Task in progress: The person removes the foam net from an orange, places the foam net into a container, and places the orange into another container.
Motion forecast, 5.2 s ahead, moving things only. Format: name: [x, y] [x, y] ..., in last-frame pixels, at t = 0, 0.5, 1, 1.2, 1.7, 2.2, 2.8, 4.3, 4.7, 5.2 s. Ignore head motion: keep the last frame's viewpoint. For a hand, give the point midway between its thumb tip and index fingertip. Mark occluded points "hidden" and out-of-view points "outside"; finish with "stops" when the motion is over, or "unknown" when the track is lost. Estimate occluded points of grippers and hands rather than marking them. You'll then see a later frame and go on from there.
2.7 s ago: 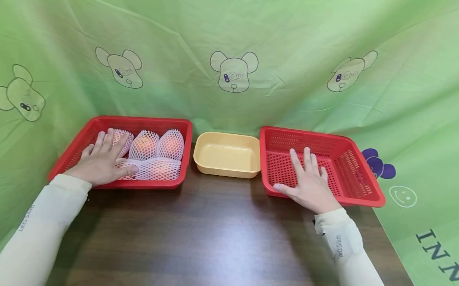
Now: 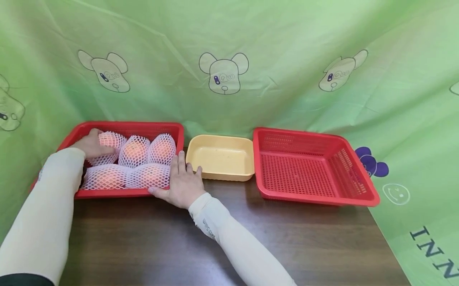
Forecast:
orange: [107, 143] [97, 127] [103, 135] [110, 144] [133, 164] [182, 196] [219, 231] [220, 226] [234, 218] [238, 218]
white foam net: [108, 147] [100, 133] [108, 141] [115, 146] [136, 168] [184, 199] [220, 232] [212, 227] [202, 201] [207, 160]
left hand: [108, 140] [103, 124] [115, 132] [122, 142] [147, 162] [192, 197] [227, 232] [202, 225] [199, 184] [212, 139]
right hand: [165, 171] [166, 171] [166, 172] [166, 171] [178, 177] [218, 204] [230, 236] [230, 226] [235, 217] [237, 219]

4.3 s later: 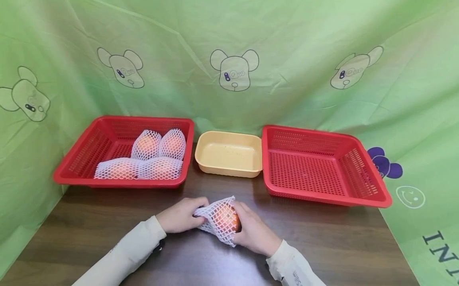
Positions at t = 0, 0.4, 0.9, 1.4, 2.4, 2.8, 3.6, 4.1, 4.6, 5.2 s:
orange: [227, 218] [240, 211] [243, 212] [245, 210] [245, 212] [261, 222] [313, 245] [328, 195] [308, 146] [285, 147]
white foam net: [219, 219] [208, 194] [214, 156] [218, 156] [226, 155] [220, 151] stops
left hand: [209, 218] [207, 178] [221, 135] unknown
right hand: [236, 220] [241, 211] [243, 213] [244, 213] [244, 214] [259, 224] [313, 245] [326, 195] [311, 147] [289, 148]

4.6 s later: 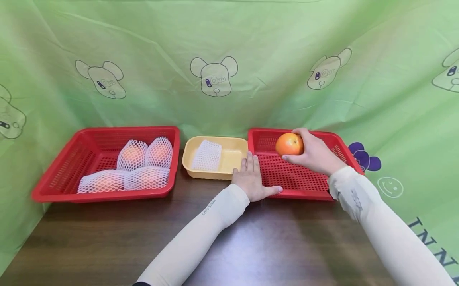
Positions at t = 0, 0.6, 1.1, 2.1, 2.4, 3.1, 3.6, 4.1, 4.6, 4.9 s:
orange: [289, 145] [270, 148] [262, 151] stops
right hand: [293, 146] [274, 149] [268, 150] [271, 146] [275, 144] [287, 157] [279, 181] [254, 190] [230, 188] [214, 188]

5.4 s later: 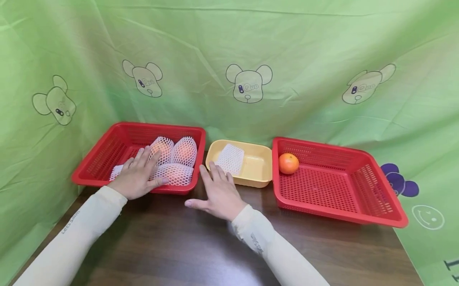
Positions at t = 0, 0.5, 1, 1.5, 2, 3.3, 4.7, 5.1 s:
orange: [161, 151] [161, 151] [163, 148] [166, 146] [165, 144] [137, 123] [179, 183] [212, 212]
white foam net: [161, 149] [161, 149] [164, 149] [166, 148] [165, 146] [141, 127] [182, 186] [214, 214]
left hand: [166, 166] [157, 151] [163, 151] [165, 143] [165, 141] [144, 122] [187, 184] [220, 213]
right hand: [198, 184] [188, 173] stops

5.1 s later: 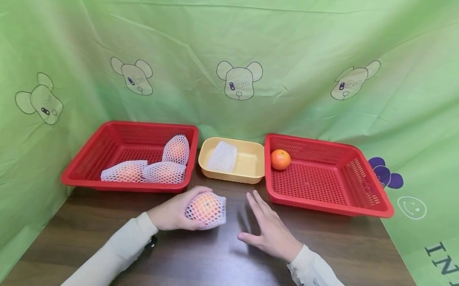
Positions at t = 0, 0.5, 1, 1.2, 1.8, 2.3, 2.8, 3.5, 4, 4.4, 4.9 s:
orange: [204, 208] [227, 228] [225, 227] [223, 226] [227, 225] [240, 222] [252, 229] [252, 232] [257, 230] [279, 243] [308, 231]
white foam net: [207, 211] [231, 231] [224, 229] [222, 229] [220, 228] [227, 204] [246, 152] [254, 158] [250, 160] stops
left hand: [213, 210] [235, 231] [227, 226] [223, 227] [220, 224] [215, 190] [239, 138] [258, 146] [276, 154] [288, 176] [290, 177]
right hand: [246, 215] [236, 233] [230, 236] [245, 229] [234, 229] [241, 223] [254, 229] [254, 232] [258, 232] [280, 242] [309, 229]

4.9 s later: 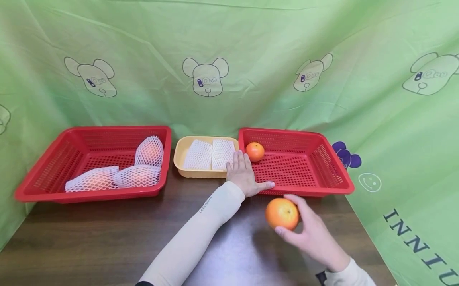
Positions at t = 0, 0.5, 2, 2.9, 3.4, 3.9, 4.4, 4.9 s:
orange: [282, 214] [293, 157] [272, 152] stops
right hand: [284, 213] [294, 155] [279, 149] [289, 135] [295, 154] [276, 182] [246, 189] [203, 188]

